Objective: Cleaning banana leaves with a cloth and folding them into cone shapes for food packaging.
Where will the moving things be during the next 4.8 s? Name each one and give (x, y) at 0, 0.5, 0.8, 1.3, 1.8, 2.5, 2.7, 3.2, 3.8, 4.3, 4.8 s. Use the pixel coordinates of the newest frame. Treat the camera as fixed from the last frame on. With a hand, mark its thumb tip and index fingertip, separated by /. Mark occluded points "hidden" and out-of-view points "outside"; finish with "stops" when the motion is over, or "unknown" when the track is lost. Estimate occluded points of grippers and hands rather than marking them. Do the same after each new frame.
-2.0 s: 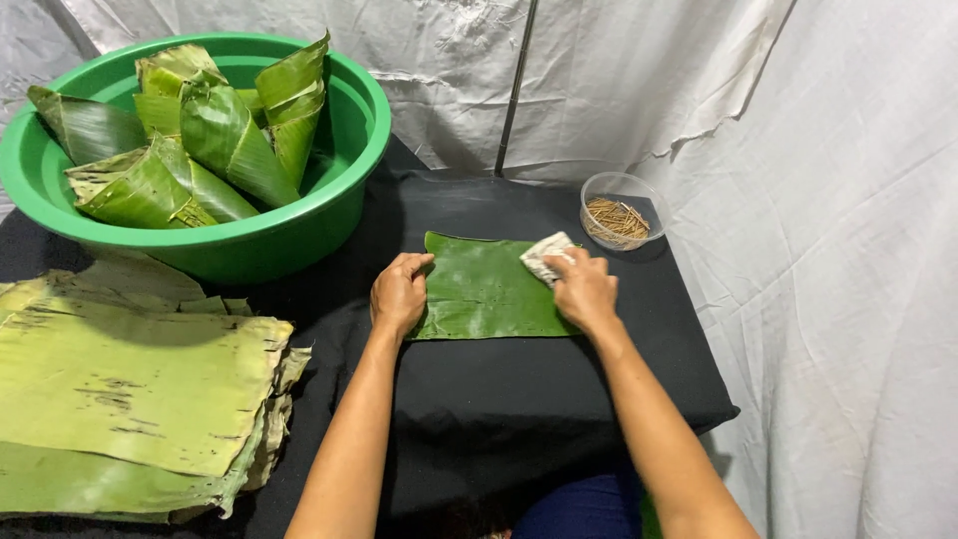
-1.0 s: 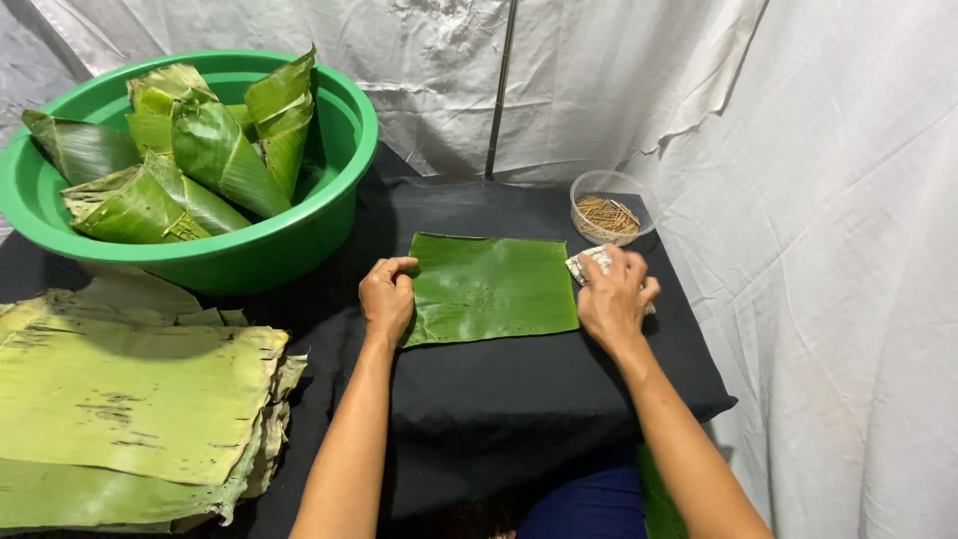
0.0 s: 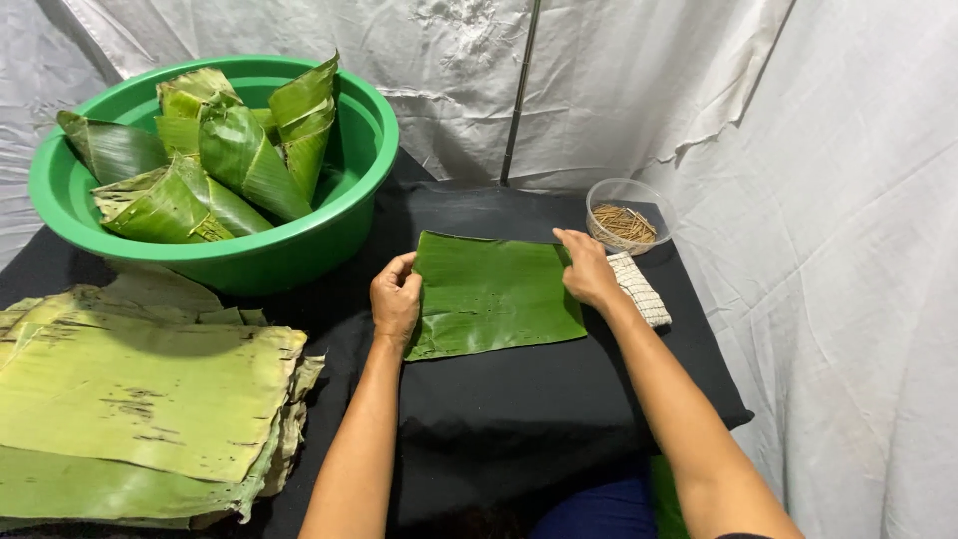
green banana leaf piece: (495, 293) (496, 296) (500, 289) (507, 259) (502, 300) (502, 307) (503, 310) (511, 304) (505, 287) (513, 278) (503, 305)
left hand: (415, 280)/(422, 254) (416, 278)/(421, 261) (418, 274)/(423, 263) (411, 268)/(419, 252) (427, 282)/(426, 251) (420, 292)/(431, 248) (421, 291)/(429, 247) (424, 286)/(399, 232) (446, 272)/(432, 257) (460, 287)/(440, 272) (462, 309)/(454, 288)
right hand: (576, 272)/(556, 231) (577, 255)/(569, 248) (580, 251)/(577, 239) (607, 258)/(596, 255) (563, 328)/(558, 324) (536, 297)/(550, 281) (539, 311)/(549, 270) (557, 286)/(565, 269) (542, 311)/(548, 291) (542, 311)/(555, 290) (561, 275)/(568, 252)

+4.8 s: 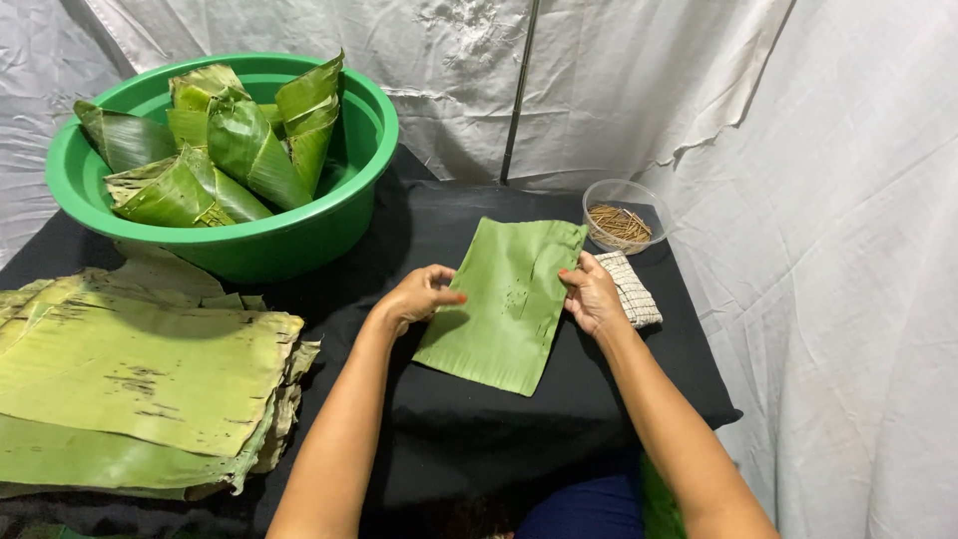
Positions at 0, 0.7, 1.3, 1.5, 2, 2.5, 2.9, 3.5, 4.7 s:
green banana leaf piece: (503, 299) (509, 309) (501, 304) (502, 306) (500, 304) (499, 305) (493, 319) (498, 306) (500, 304)
left hand: (463, 302)/(455, 282) (457, 287)/(466, 274) (457, 283)/(465, 275) (458, 283)/(467, 274) (458, 285)/(467, 279) (458, 285)/(467, 279) (461, 288)/(468, 281) (461, 287)/(469, 281) (461, 278)/(466, 261)
right hand: (561, 272)/(568, 250) (587, 253)/(609, 235) (523, 279)/(518, 283) (526, 292)/(522, 278) (552, 238)/(523, 273) (518, 268)/(519, 265) (489, 277)/(490, 281) (523, 278)/(521, 282) (522, 296)/(524, 288)

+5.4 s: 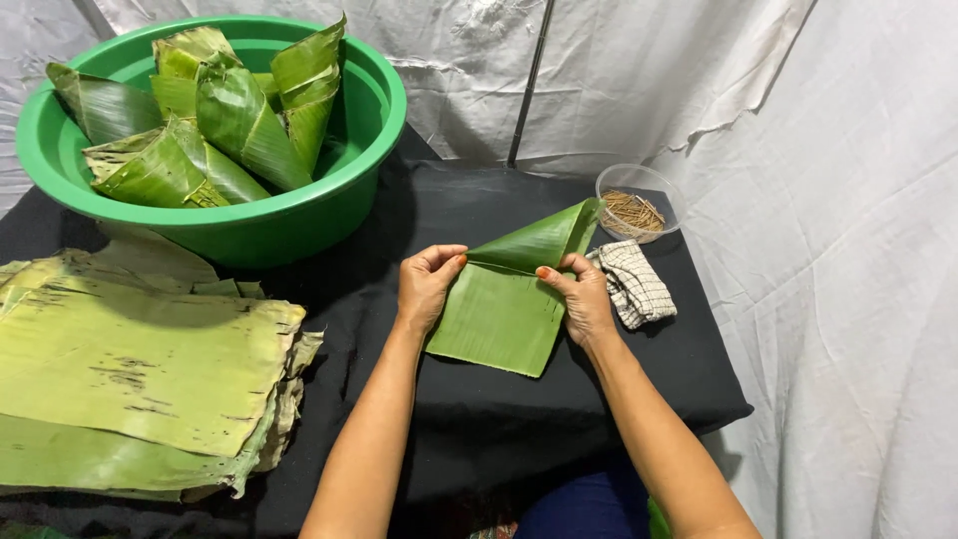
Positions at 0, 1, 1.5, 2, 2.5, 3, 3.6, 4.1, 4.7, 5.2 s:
green banana leaf piece: (509, 290) (513, 285) (518, 283) (517, 286) (527, 292) (527, 284) (539, 301) (551, 312) (545, 294) (539, 292)
left hand: (464, 260)/(465, 248) (480, 275)/(479, 253) (471, 261)/(478, 251) (465, 271)/(478, 251) (480, 274)/(486, 261) (479, 277)/(479, 245) (472, 276)/(482, 258) (482, 282)/(490, 265) (481, 280)/(486, 265) (488, 286)/(498, 267)
right hand: (536, 270)/(551, 268) (540, 266)/(559, 255) (541, 266)/(613, 216) (552, 263)/(593, 220) (562, 264)/(570, 248) (575, 262)/(564, 249) (557, 296)/(569, 254) (569, 302)/(566, 285) (575, 292)/(560, 259) (566, 284)/(557, 275)

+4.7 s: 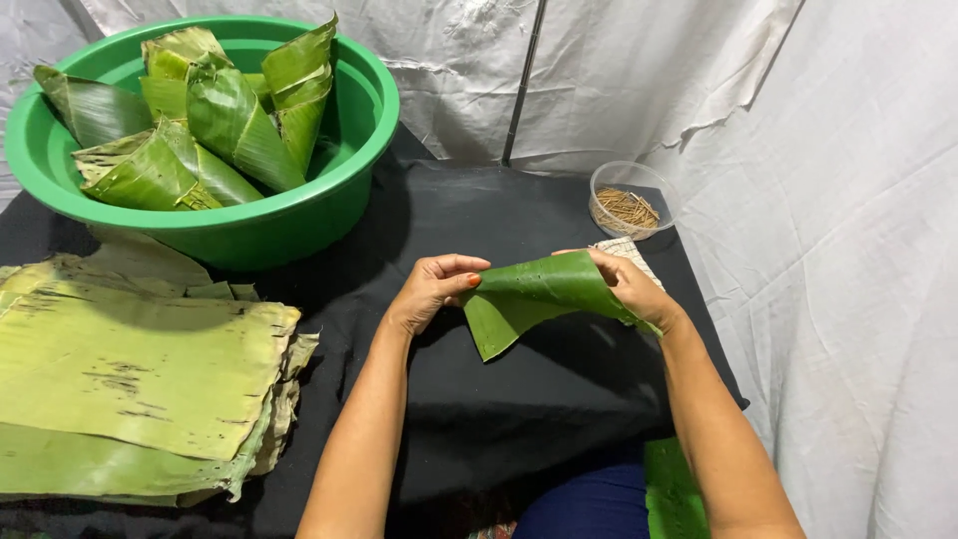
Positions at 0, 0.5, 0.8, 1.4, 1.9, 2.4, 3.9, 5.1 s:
green banana leaf piece: (542, 292) (536, 290) (533, 291) (530, 300) (539, 294) (538, 266) (528, 253) (494, 243)
left hand: (477, 279)/(482, 263) (485, 285)/(495, 265) (484, 287)/(492, 259) (488, 328)/(518, 297) (521, 317)/(530, 299) (513, 287)/(521, 275) (515, 280)/(498, 243) (501, 253)/(445, 230)
right hand: (573, 290)/(556, 257) (563, 281)/(554, 272) (584, 282)/(562, 243) (582, 259)/(560, 260) (579, 254)/(559, 257) (594, 232)/(597, 196) (560, 251)/(558, 231) (524, 309)/(535, 254)

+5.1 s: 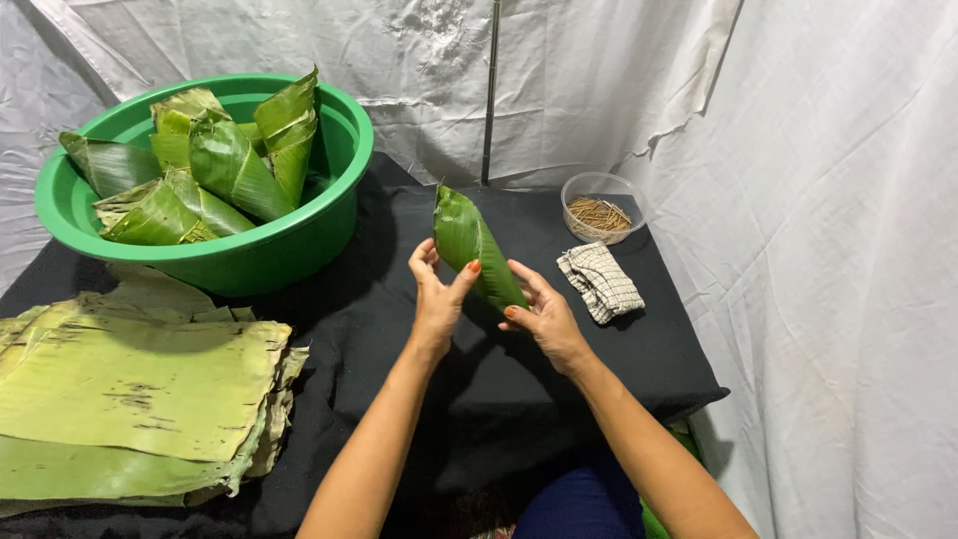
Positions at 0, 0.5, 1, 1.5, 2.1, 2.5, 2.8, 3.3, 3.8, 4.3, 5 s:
green banana leaf piece: (473, 252) (476, 273) (479, 272) (478, 272) (480, 267) (479, 264) (487, 255) (499, 222) (539, 200) (539, 209) (535, 209)
left hand: (478, 260)/(430, 244) (477, 260)/(471, 255) (486, 284)/(474, 264) (480, 287)/(478, 267) (485, 290)/(474, 256) (494, 284)/(462, 215) (519, 288)/(520, 253) (545, 255)/(552, 238) (557, 206)/(560, 192) (555, 215)/(536, 179) (555, 211)/(511, 191)
right hand: (504, 310)/(512, 260) (504, 317)/(501, 272) (504, 324)/(502, 275) (506, 315)/(506, 272) (507, 312)/(509, 271) (517, 291)/(519, 267) (537, 278)/(535, 259) (564, 246)/(562, 232) (599, 202)/(598, 190) (595, 211)/(592, 200) (594, 211)/(595, 199)

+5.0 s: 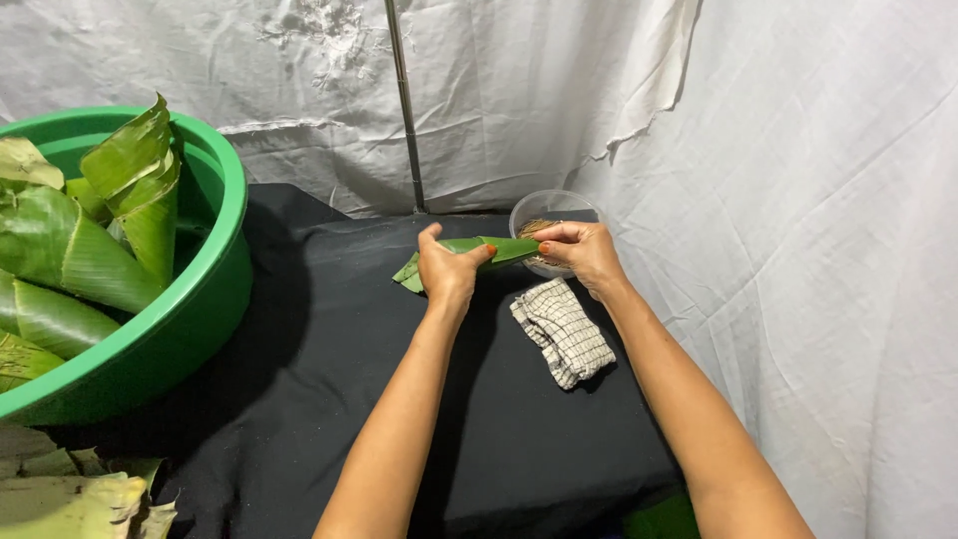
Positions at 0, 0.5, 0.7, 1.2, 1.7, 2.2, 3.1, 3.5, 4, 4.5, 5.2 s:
green banana leaf piece: (467, 250) (458, 246) (456, 247) (461, 244) (461, 248) (464, 250) (465, 255) (462, 260) (462, 265) (451, 261) (437, 272)
wooden toothpick: hidden hidden hidden hidden (511, 252) (499, 258) (493, 262) (488, 266) (486, 267) (490, 271) (465, 293)
left hand: (492, 250)/(438, 227) (482, 245)/(430, 196) (483, 245)/(431, 190) (483, 254)/(453, 198) (488, 253)/(451, 200) (492, 260)/(464, 208) (475, 251)/(458, 229) (476, 260)/(464, 233) (475, 265)/(467, 241) (476, 267)/(459, 233) (408, 258)/(402, 228)
right hand: (538, 248)/(537, 231) (561, 252)/(556, 250) (549, 261)/(546, 257) (559, 252)/(561, 252) (520, 258)/(515, 252) (506, 266)/(499, 259) (489, 267)/(492, 258) (486, 268)/(492, 260) (487, 266)/(498, 262) (499, 260)/(514, 238) (510, 301)/(513, 282)

